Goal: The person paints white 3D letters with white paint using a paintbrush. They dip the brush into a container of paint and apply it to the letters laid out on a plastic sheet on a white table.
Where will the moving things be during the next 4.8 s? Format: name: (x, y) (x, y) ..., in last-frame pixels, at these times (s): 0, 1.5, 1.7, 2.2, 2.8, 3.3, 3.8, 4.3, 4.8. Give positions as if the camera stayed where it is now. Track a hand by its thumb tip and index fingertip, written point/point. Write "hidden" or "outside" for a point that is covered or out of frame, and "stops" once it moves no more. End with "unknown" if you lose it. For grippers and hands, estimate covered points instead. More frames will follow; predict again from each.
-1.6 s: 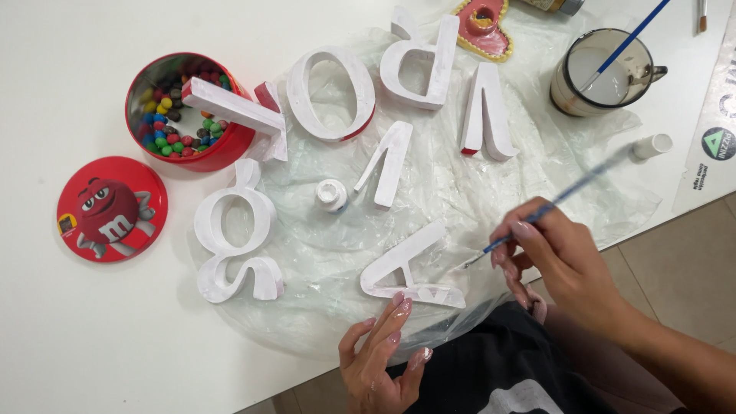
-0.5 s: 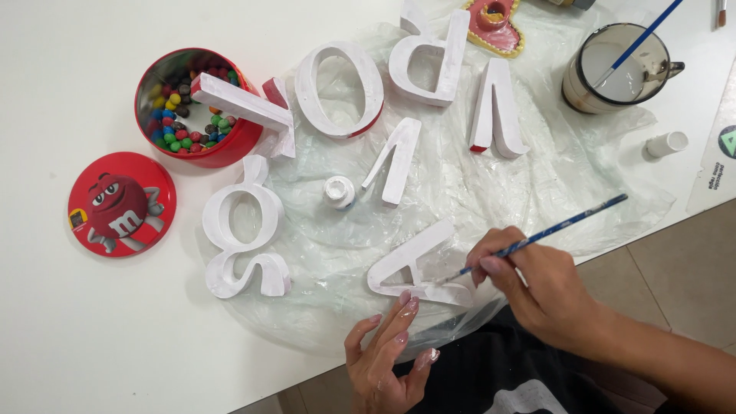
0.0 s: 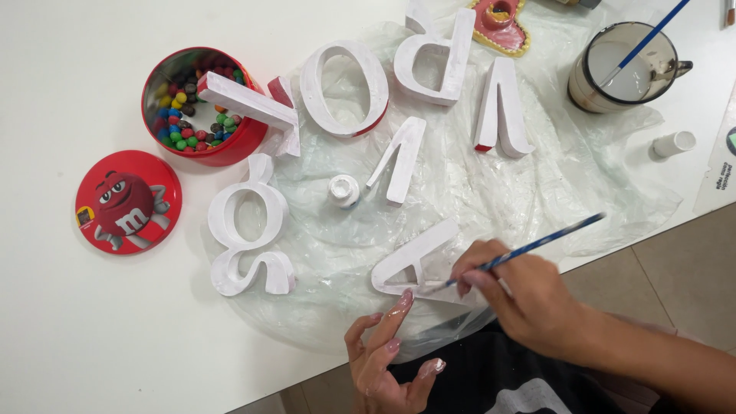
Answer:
blue paintbrush with white paint smears: (513, 253) (562, 253) (563, 254) (576, 254) (572, 254) (510, 243) (447, 232) stops
left hand: (433, 357)/(400, 347) (435, 354)/(403, 345) (434, 354)/(403, 343) (435, 352)/(405, 339) (434, 351)/(404, 341) (396, 356)/(357, 345) (393, 350)/(349, 353) (375, 350)/(332, 357) (376, 343)/(336, 352)
right hand: (472, 275)/(455, 278) (517, 271)/(498, 271) (520, 271)/(502, 272) (530, 271)/(512, 278) (527, 275)/(510, 281) (472, 264)/(454, 271) (418, 257)/(412, 263) (411, 261)/(404, 259) (414, 257)/(409, 257)

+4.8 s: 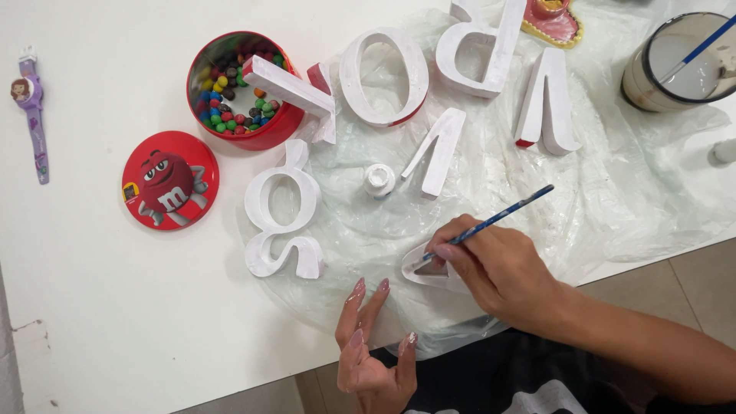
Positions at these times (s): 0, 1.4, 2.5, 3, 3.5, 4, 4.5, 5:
blue paintbrush with white paint smears: (480, 227) (505, 234) (550, 248) (573, 314) (602, 329) (575, 327) (517, 238) (516, 234)
right hand: (446, 249)/(440, 249) (471, 252)/(459, 252) (503, 263)/(488, 264) (505, 297)/(496, 299) (526, 301)/(505, 301) (507, 302)/(488, 302) (476, 261)/(465, 257) (474, 256)/(466, 252)

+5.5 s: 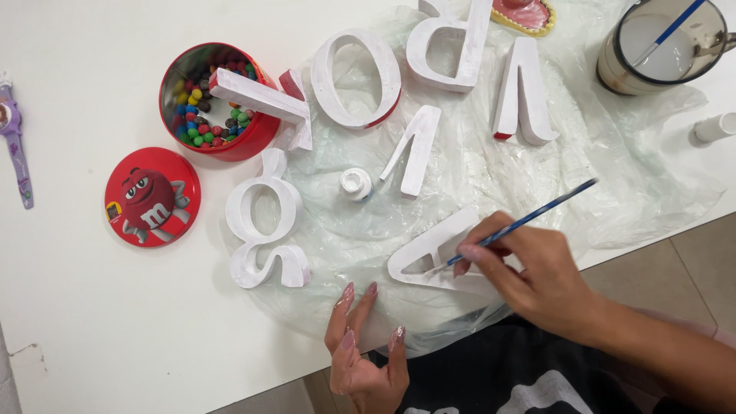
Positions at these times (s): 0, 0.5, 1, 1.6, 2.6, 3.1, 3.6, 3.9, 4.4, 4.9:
blue paintbrush with white paint smears: (511, 227) (538, 228) (530, 234) (549, 200) (597, 217) (646, 232) (634, 307) (617, 302) (641, 312) (571, 332)
left hand: (390, 327)/(352, 336) (390, 326)/(352, 337) (389, 326)/(352, 336) (390, 326)/(353, 335) (392, 323)/(349, 324) (391, 325)/(350, 320) (432, 332)/(394, 330) (458, 315)/(430, 309) (477, 355)/(474, 335) (474, 364)/(489, 346)
right hand: (467, 252)/(462, 253) (491, 248)/(484, 250) (485, 255)/(478, 254) (494, 217)/(486, 225) (545, 233)/(530, 242) (586, 242)/(568, 245) (582, 300)/(587, 288) (588, 303)/(585, 281) (602, 303)/(581, 293) (574, 349)/(567, 328)

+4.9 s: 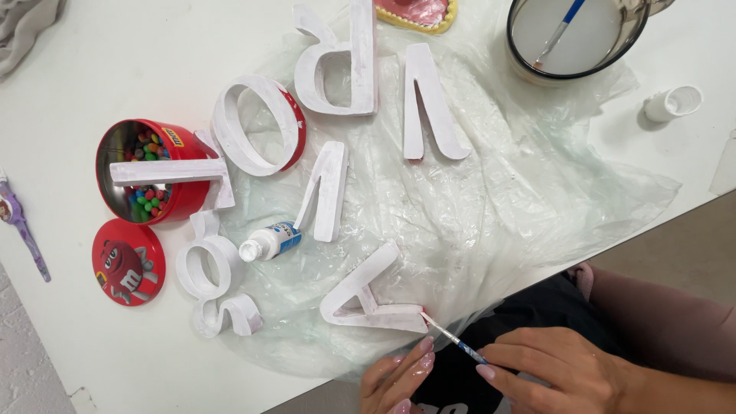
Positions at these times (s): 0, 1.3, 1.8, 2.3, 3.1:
blue paintbrush with white paint smears: (495, 370) (457, 315) (445, 311) (402, 338) (430, 315)
left hand: (403, 404)/(409, 391) outside/(300, 392) (404, 402)/(335, 357) (403, 391)/(336, 347) (395, 407)/(326, 365)
right hand: (498, 388)/(487, 368) (421, 317)/(412, 310) (412, 316)/(407, 311) (372, 336)/(374, 334) (395, 315)/(395, 318)

